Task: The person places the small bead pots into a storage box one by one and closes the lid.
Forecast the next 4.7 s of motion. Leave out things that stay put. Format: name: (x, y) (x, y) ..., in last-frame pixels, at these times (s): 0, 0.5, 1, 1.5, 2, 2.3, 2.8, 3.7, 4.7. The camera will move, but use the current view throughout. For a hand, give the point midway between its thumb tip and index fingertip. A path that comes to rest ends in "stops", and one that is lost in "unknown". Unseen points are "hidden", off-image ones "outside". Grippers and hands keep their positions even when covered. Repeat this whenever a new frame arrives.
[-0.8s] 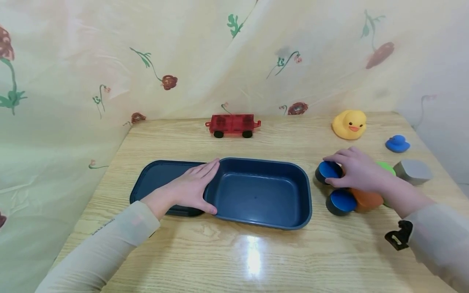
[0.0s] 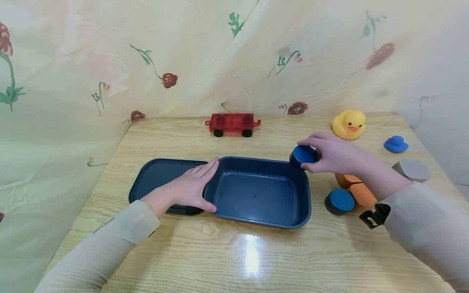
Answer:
round blue bead pot: (303, 157) (274, 163) (245, 172) (238, 180) (236, 180) (233, 180) (229, 178) stops
right hand: (308, 156) (276, 162) (248, 171) (243, 179) (240, 180) (239, 179) (236, 178) (239, 176) (274, 161)

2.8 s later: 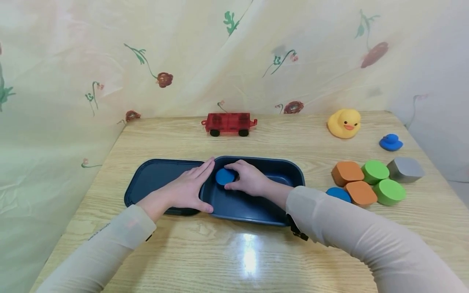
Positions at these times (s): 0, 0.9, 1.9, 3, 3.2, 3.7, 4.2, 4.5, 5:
right hand: (232, 177) (235, 176) (270, 161) (323, 158) (329, 164) (346, 172) (358, 169) (357, 171) (352, 168)

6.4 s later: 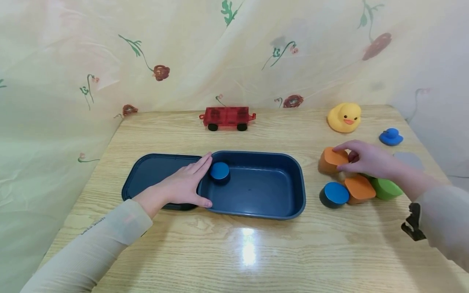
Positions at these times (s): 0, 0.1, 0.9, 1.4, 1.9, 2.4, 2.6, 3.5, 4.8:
square orange bead pot: (333, 160) (332, 158) (308, 142) (280, 154) (253, 166) (246, 168) (243, 171) (240, 173) (239, 173)
right hand: (343, 160) (342, 159) (316, 143) (287, 155) (261, 167) (252, 170) stops

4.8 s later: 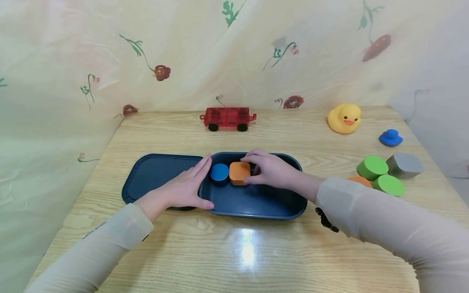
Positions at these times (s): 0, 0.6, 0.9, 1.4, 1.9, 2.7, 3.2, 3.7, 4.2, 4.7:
round green bead pot: (372, 168) (372, 168) (372, 168) (372, 168) (372, 168) (372, 168) (370, 167) (368, 163) (351, 148) (311, 151)
right hand: (250, 172) (277, 166) (294, 163) (330, 157) (365, 153) (377, 163) (375, 165) (371, 161) (353, 146) (315, 150)

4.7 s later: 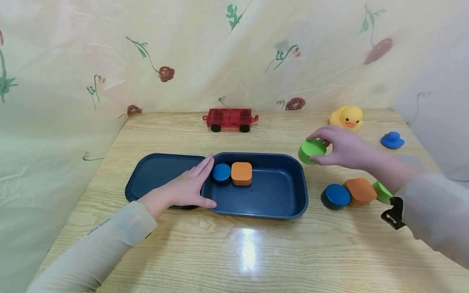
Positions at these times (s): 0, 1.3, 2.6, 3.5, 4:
round green bead pot: (312, 151) (265, 174) stops
right hand: (317, 151) (268, 176) (271, 175) (335, 146) (378, 149)

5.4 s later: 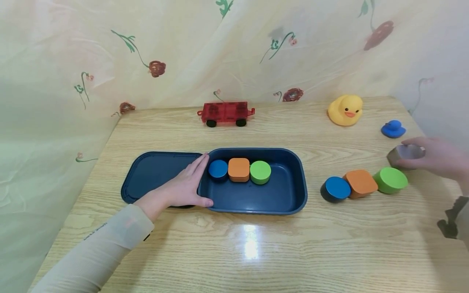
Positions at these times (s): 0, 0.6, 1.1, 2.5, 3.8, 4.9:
square grey bead pot: (405, 155) (405, 147) (386, 133) (316, 141) (284, 168) (286, 170)
right hand: (407, 153) (404, 144) (386, 132) (317, 144) (284, 169) (283, 174)

